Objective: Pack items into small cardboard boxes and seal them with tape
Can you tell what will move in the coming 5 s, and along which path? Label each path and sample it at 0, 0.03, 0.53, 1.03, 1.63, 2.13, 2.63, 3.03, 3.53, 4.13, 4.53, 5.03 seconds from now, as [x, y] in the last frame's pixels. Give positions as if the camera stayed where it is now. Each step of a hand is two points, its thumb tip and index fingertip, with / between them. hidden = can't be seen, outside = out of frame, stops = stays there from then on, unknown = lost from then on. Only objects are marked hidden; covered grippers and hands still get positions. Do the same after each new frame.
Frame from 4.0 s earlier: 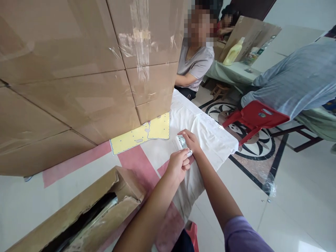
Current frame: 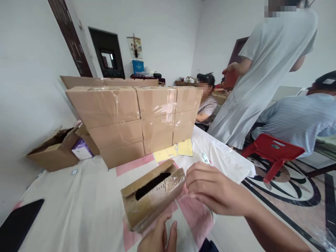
small white label sticker: hidden hidden hidden hidden hidden hidden hidden hidden hidden [174, 153] [182, 158] [183, 156]
right hand: [191, 196]/[188, 199] [191, 194]/[187, 197] [166, 175]/[168, 178] [157, 177]/[159, 177] [155, 177]/[154, 171] [161, 189]/[154, 162] [183, 148]/[182, 149] [178, 148]/[176, 147] [174, 151]/[171, 149] [174, 154]/[175, 157] [181, 153]/[179, 156] [182, 156]/[180, 157]

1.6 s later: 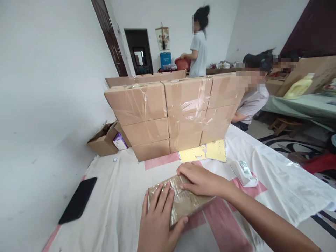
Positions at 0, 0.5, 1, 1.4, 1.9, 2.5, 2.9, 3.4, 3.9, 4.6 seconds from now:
small taped cardboard box: [178, 198] [176, 198] [181, 197] [181, 195] [182, 195] [181, 196] [180, 196] [178, 195] [177, 189] [176, 184]
small white label sticker: hidden hidden hidden hidden hidden [203, 157] [213, 166] [215, 164] [214, 168] [210, 170]
left hand: [179, 212]/[175, 189] [178, 212]/[175, 190] [177, 212]/[177, 191] [177, 209]/[177, 188] [177, 210]/[177, 189] [177, 209]/[178, 188] [178, 209]/[178, 188] [176, 207]/[178, 185] [175, 199]/[176, 176] [173, 194]/[174, 171]
right hand: [182, 186]/[181, 179] [188, 202]/[181, 168] [215, 154]/[213, 154] [207, 151]/[205, 150] [203, 154]/[199, 151] [203, 158]/[204, 162] [213, 160]/[210, 162] [214, 164]/[210, 164] [213, 168]/[212, 169] [210, 172]/[208, 173]

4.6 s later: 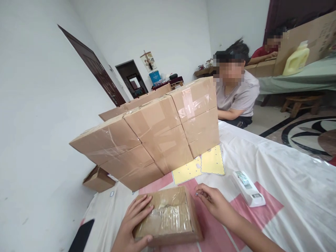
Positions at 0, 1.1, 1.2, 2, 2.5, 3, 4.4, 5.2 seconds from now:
small taped cardboard box: [168, 216] [166, 214] [166, 212] [165, 212] [165, 215] [158, 227] [159, 219] [157, 220]
small white label sticker: [198, 193] [195, 209] [197, 211] [196, 215] [195, 217] hidden hidden [184, 240]
left hand: [152, 238]/[153, 206] [150, 233]/[153, 205] [151, 232]/[153, 205] [151, 231]/[153, 206] [150, 231]/[154, 207] outside/[160, 237] [189, 243]/[160, 229] [183, 245]/[159, 235]
right hand: [199, 195]/[197, 198] [197, 211]/[194, 214] [197, 212]/[195, 218] [195, 216]/[196, 221] [194, 225]/[188, 186] [190, 247]/[181, 206] [185, 237]/[188, 217] [185, 233]/[191, 224]

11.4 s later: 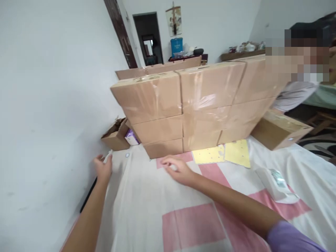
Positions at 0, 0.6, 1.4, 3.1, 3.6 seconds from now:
purple tissue pack: [132, 138] [131, 137] [130, 134] [221, 225] [209, 229]
left hand: [110, 155]/[103, 154] [108, 144]/[110, 145] [108, 143]/[110, 145] unknown
right hand: [166, 164]/[162, 165] [131, 146]/[134, 141] [135, 140]/[135, 139] [215, 239]/[200, 233] outside/[203, 207]

